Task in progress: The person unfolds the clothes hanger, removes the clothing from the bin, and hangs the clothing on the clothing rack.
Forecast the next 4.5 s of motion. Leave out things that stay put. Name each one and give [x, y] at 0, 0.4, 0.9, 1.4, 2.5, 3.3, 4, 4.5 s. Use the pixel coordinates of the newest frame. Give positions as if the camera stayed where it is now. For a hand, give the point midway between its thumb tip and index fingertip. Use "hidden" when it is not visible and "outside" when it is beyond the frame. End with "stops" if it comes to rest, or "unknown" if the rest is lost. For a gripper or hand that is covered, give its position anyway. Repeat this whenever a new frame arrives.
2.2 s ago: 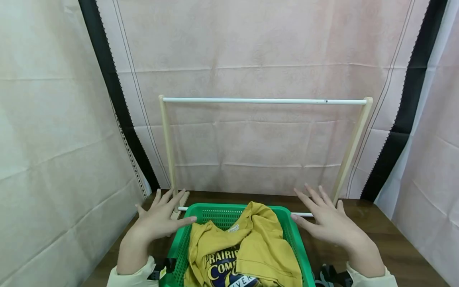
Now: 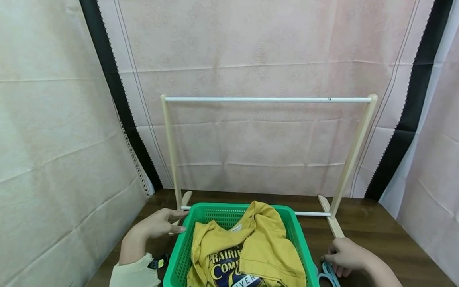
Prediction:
blue folding clothes hanger: [328, 277] [330, 276] [328, 272] [322, 262] [293, 217] [266, 220] [256, 229] [253, 229]
left hand: [186, 222] [186, 222] [186, 222] [186, 222] [186, 210] [237, 203] [245, 216] [242, 219]
right hand: [325, 262] [324, 258] [321, 247] [322, 235] [302, 196] [276, 199] [263, 209] [262, 214]

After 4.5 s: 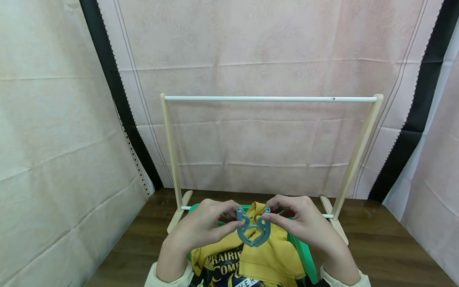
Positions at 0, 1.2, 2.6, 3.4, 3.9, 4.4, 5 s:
left hand: [242, 221] [242, 219] [237, 217] [233, 215] [231, 215] [229, 216] [232, 220]
right hand: [263, 216] [259, 221] [267, 218] [273, 216] [276, 213] [278, 212] [279, 211]

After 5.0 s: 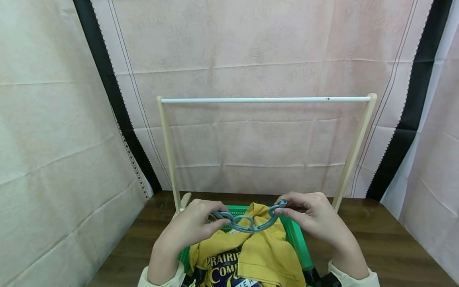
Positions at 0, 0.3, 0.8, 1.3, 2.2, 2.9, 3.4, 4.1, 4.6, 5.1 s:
blue folding clothes hanger: [252, 226] [252, 225] [251, 223] [252, 222] [252, 221] [252, 220] [253, 218] [253, 212] [253, 208] [253, 206]
left hand: [229, 221] [229, 222] [226, 219] [225, 218] [222, 219] [226, 223] [225, 221] [225, 216] [224, 212] [224, 212]
right hand: [276, 211] [277, 210] [284, 212] [281, 219] [277, 222] [279, 221] [281, 219] [284, 214] stops

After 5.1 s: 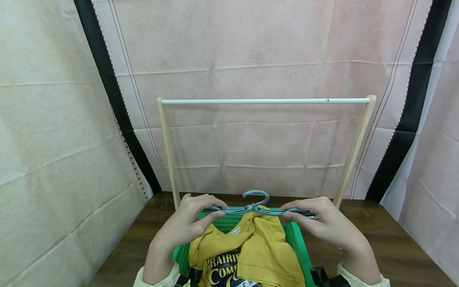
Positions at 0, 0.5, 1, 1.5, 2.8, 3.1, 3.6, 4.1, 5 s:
blue folding clothes hanger: [252, 207] [252, 204] [253, 201] [255, 200] [267, 211] [269, 213] [267, 219] stops
left hand: [224, 213] [225, 212] [227, 212] [228, 213] [242, 223] [241, 226] [236, 230] [235, 230] [227, 221]
right hand: [283, 214] [283, 213] [281, 214] [280, 213] [268, 219] [269, 219] [270, 223] stops

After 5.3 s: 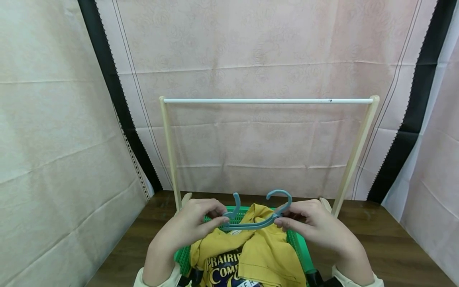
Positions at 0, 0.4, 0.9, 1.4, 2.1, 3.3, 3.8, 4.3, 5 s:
blue folding clothes hanger: [273, 218] [275, 217] [277, 216] [275, 219] [260, 233] [268, 228] [271, 225] [277, 220] [282, 216]
left hand: [226, 220] [224, 219] [223, 220] [218, 197] [243, 223] [244, 227] stops
right hand: [276, 222] [279, 220] [282, 220] [278, 224] [264, 238] [271, 232] [275, 229] [279, 225] [284, 219]

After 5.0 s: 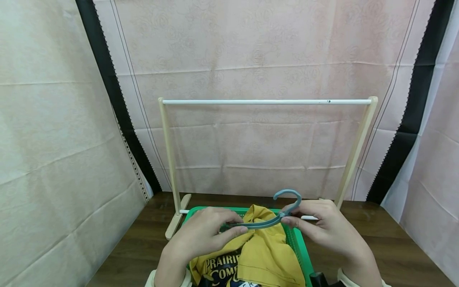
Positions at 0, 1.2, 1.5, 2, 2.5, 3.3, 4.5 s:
blue folding clothes hanger: [280, 217] [275, 215] [274, 214] [268, 208] [264, 207] [262, 209] [248, 200]
left hand: [244, 231] [240, 230] [240, 229] [234, 225] [238, 224] [233, 226] [222, 217]
right hand: [283, 220] [277, 222] [278, 223] [281, 223] [283, 222] [292, 219] [314, 213]

